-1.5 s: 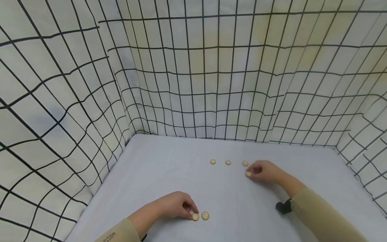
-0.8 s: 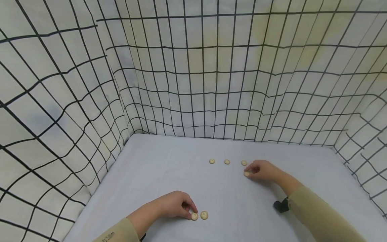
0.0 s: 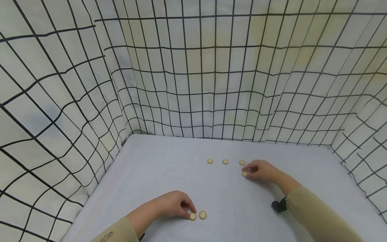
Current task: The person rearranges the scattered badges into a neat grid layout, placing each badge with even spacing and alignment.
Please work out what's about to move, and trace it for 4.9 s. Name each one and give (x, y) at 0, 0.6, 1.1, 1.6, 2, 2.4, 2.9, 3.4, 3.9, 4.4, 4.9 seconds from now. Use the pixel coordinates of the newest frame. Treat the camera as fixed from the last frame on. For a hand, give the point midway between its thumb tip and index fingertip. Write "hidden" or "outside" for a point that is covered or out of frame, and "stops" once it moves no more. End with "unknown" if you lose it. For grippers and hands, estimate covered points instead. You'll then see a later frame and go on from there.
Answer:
right hand: (236, 173) (235, 172) (229, 176) (216, 189) (205, 202) (199, 210) (195, 214) stops

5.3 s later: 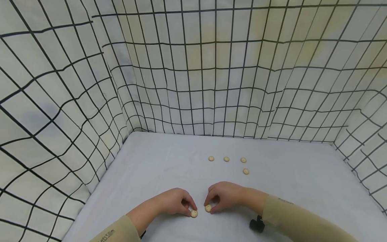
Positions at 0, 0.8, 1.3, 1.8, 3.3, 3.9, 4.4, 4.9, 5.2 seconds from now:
round cream badge: (208, 208) (219, 189) (225, 175) (228, 169) stops
right hand: (200, 208) (212, 189) (217, 176) (220, 169) (219, 170) unknown

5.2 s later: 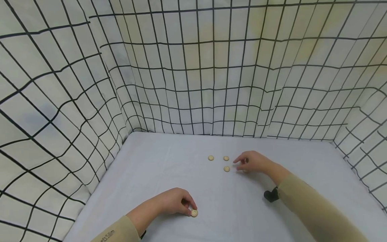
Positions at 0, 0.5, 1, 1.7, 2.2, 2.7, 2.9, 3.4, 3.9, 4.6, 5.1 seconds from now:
round cream badge: (194, 213) (194, 213) (194, 213) (194, 213) (194, 213) (194, 213) (194, 213) (195, 214) (194, 214) (194, 208) (195, 192)
left hand: (186, 212) (186, 212) (186, 211) (186, 212) (186, 213) (187, 213) (187, 214) (188, 214) (187, 214) (187, 207) (188, 192)
right hand: (227, 166) (236, 168) stops

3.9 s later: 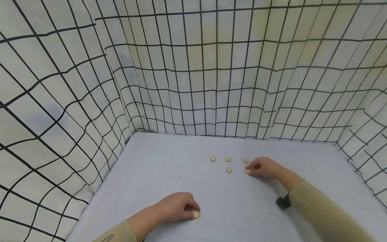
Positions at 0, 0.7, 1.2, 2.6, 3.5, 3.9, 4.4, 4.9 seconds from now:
round cream badge: (197, 214) (196, 208) (197, 193) (206, 167) (211, 170) stops
left hand: (190, 214) (190, 208) (191, 193) (199, 167) (204, 169) stops

